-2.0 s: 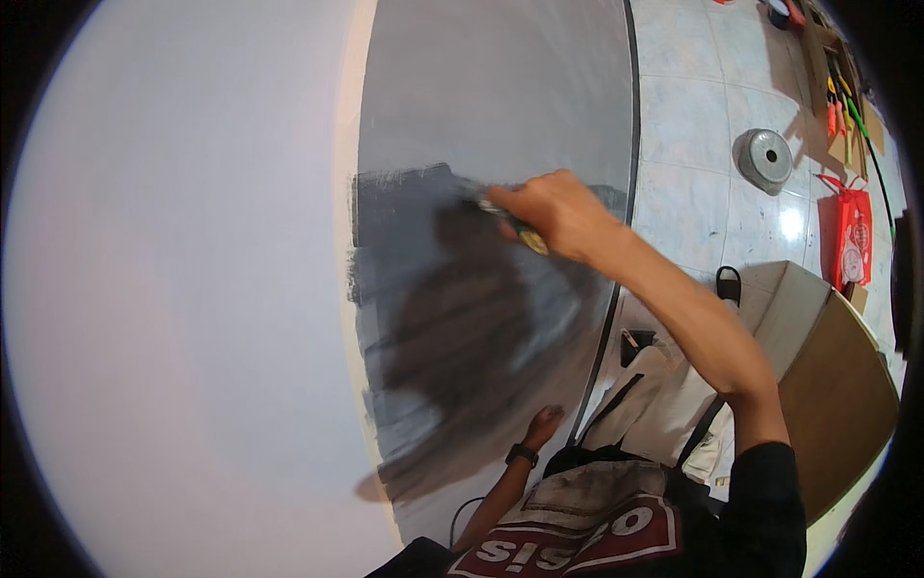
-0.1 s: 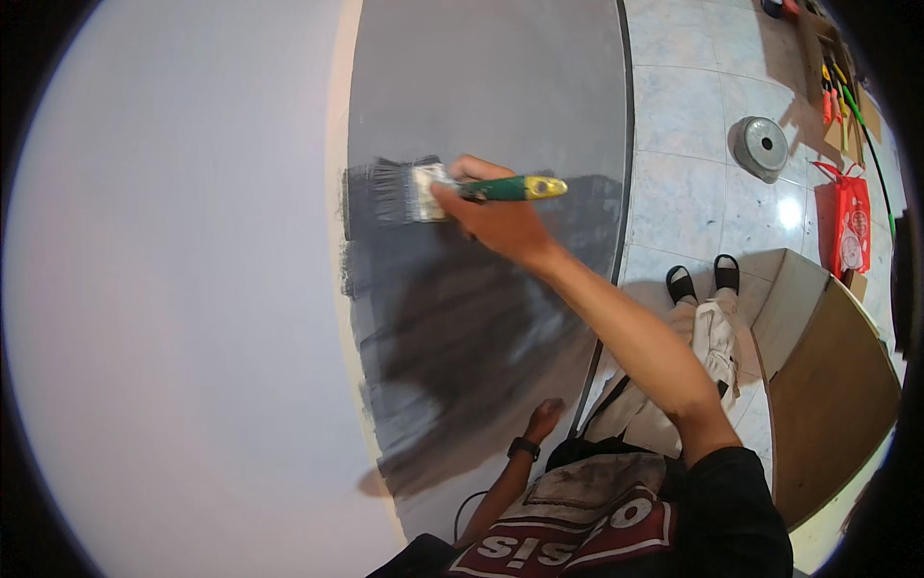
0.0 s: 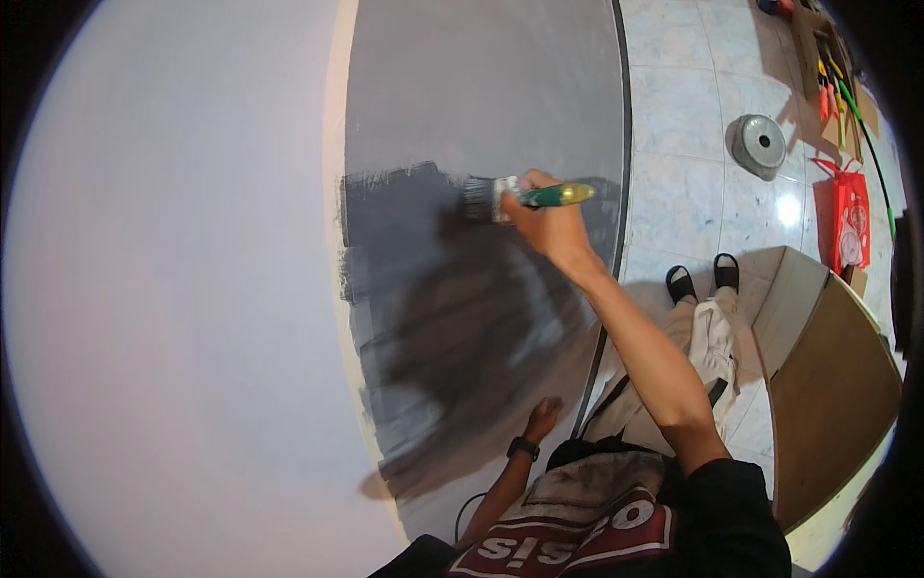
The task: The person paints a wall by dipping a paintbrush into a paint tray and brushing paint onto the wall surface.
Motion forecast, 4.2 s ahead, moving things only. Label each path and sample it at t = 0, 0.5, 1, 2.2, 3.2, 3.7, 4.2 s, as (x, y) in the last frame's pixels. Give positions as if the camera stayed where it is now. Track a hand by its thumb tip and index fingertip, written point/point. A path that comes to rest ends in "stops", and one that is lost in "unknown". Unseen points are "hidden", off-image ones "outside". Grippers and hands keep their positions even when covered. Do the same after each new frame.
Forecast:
wide paintbrush with green and yellow handle: (523, 198) (568, 200) (588, 202) (677, 282) (657, 403) (639, 392) (639, 378)
left hand: (561, 402)/(559, 399) (560, 408)/(557, 404) (551, 410)/(550, 405) (594, 418)/(593, 415) (654, 415)/(663, 409) (632, 398)/(637, 390) (636, 380)/(637, 376)
right hand: (499, 194)/(517, 205) (536, 194)/(546, 204) (568, 200)/(568, 201) (689, 274)/(663, 272) (653, 407)/(655, 401) (649, 407)/(646, 389) (706, 365)/(709, 353)

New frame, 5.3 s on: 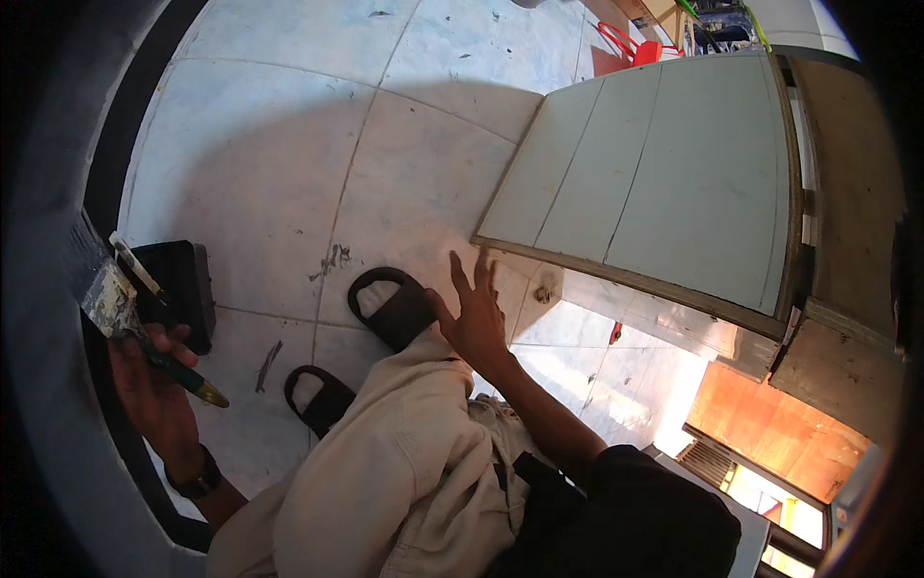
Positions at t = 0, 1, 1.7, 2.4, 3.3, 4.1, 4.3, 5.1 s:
wide paintbrush with green and yellow handle: (141, 329) (173, 311) (201, 194) (165, 264) (160, 202) (153, 189) (152, 186) (145, 217)
left hand: (128, 344)/(131, 305) (175, 334)/(168, 299) (227, 277)/(224, 250) (211, 357)/(208, 337) (208, 338)/(209, 335) stops
right hand: (432, 296)/(452, 257) (342, 158)/(279, 194) (211, 187)/(208, 175) (164, 273)/(170, 260) (144, 204)/(162, 188) (135, 195)/(158, 172) (134, 192)/(155, 170) (116, 200)/(146, 198)

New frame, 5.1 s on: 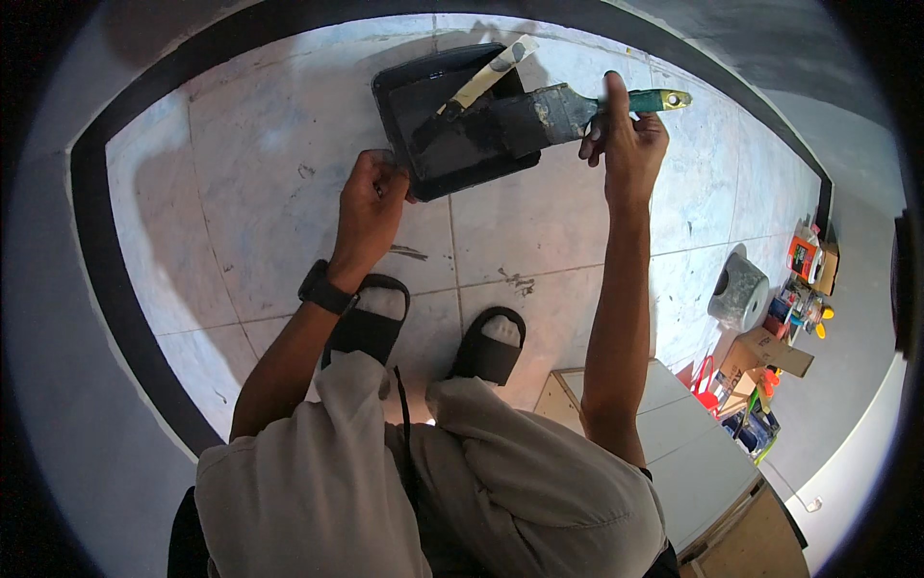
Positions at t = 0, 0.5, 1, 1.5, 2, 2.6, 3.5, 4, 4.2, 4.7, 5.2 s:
wide paintbrush with green and yellow handle: (585, 111) (592, 120) (656, 130) (840, 278) hidden hidden hidden hidden hidden hidden hidden
left hand: (405, 170)/(401, 168) (404, 175)/(400, 174) (394, 165)/(390, 165) (204, 304)/(196, 297) unknown
right hand: (612, 81)/(602, 113) (611, 88)/(606, 121) (688, 114)/(669, 136) (848, 293)/(833, 284) unknown

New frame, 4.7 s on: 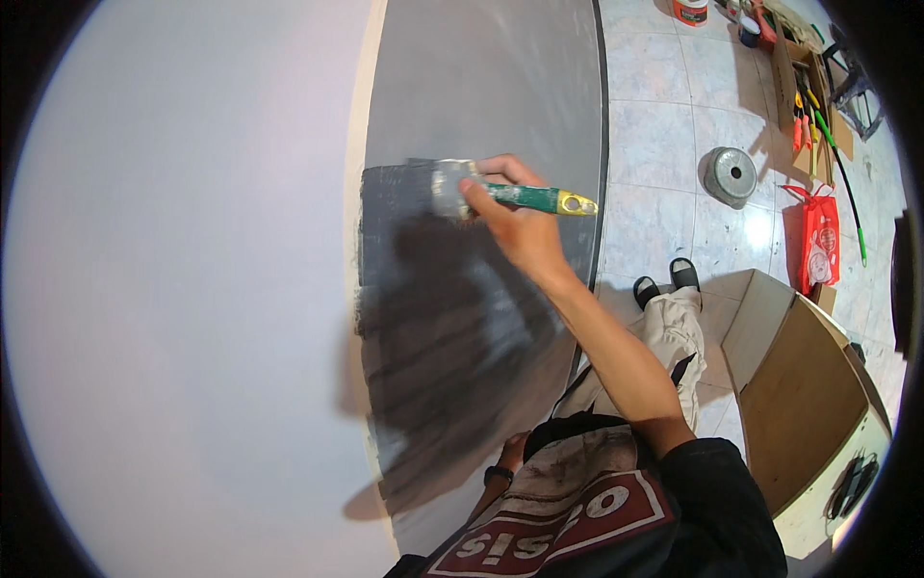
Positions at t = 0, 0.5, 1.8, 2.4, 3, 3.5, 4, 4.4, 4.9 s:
wide paintbrush with green and yellow handle: (498, 194) (471, 221) (493, 199) (487, 205) (474, 209) (508, 188) (499, 193) (511, 210) (475, 229)
right hand: (465, 186)/(473, 184) (450, 210)/(457, 205) (463, 192)/(468, 191) (469, 197)/(476, 197) (461, 200)/(475, 196) (479, 187)/(494, 187) (476, 195)/(479, 181) (500, 211)/(485, 192) (475, 234)/(461, 211)

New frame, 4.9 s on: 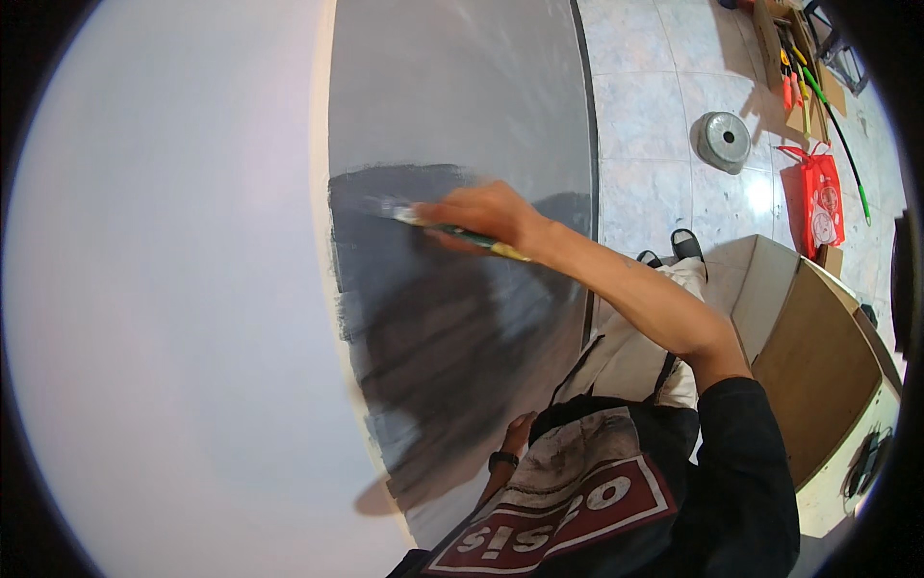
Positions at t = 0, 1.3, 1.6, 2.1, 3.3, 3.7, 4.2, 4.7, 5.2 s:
wide paintbrush with green and yellow handle: (440, 227) (471, 209) (527, 202) (482, 230) (476, 235) (528, 202) (516, 212) (468, 247) (523, 200)
left hand: (536, 412)/(539, 415) (526, 413)/(530, 415) (527, 413)/(531, 414) (524, 413)/(527, 415) (532, 428)/(534, 425) (536, 429)/(539, 430) (534, 431)/(536, 431) (540, 434)/(542, 434) (549, 429)/(551, 431)
right hand: (441, 231)/(423, 211) (453, 208)/(460, 198) (507, 204)/(509, 192) (456, 230)/(456, 215) (442, 230)/(442, 214) (518, 199)/(523, 194) (493, 204)/(499, 199) (447, 241)/(436, 206) (531, 204)/(512, 195)

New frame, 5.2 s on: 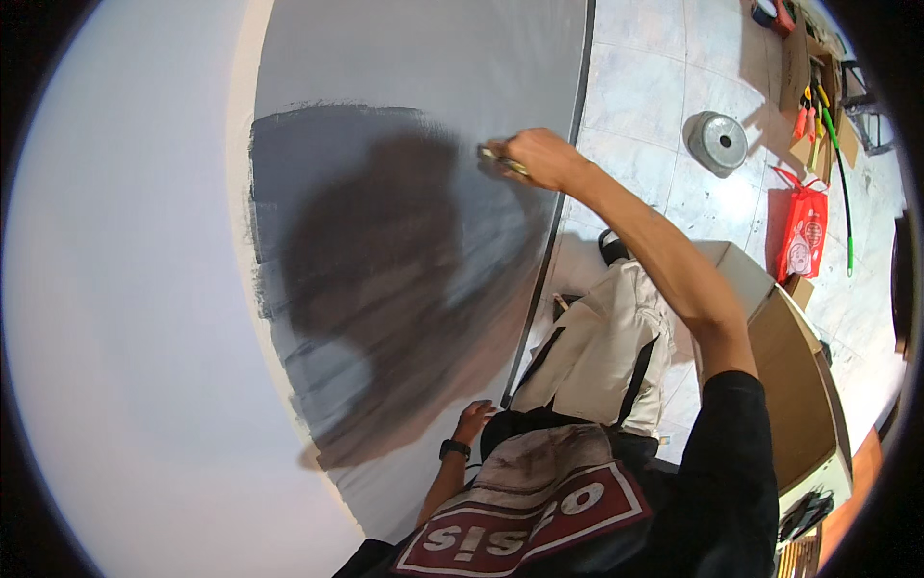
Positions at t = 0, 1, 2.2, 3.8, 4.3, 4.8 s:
wide paintbrush with green and yellow handle: (502, 160) (444, 181) (597, 248) (545, 183) (551, 175) (550, 162)
black square paint tray: (564, 306) (564, 306) (564, 306) hidden hidden (604, 280)
left hand: (489, 401)/(491, 401) (507, 401)/(509, 404) (583, 355)/(587, 353) unknown
right hand: (510, 167)/(490, 152) (443, 175)/(402, 153) (589, 256)/(587, 238) (554, 181)/(548, 180) (546, 177)/(550, 189) (557, 154)/(553, 172)

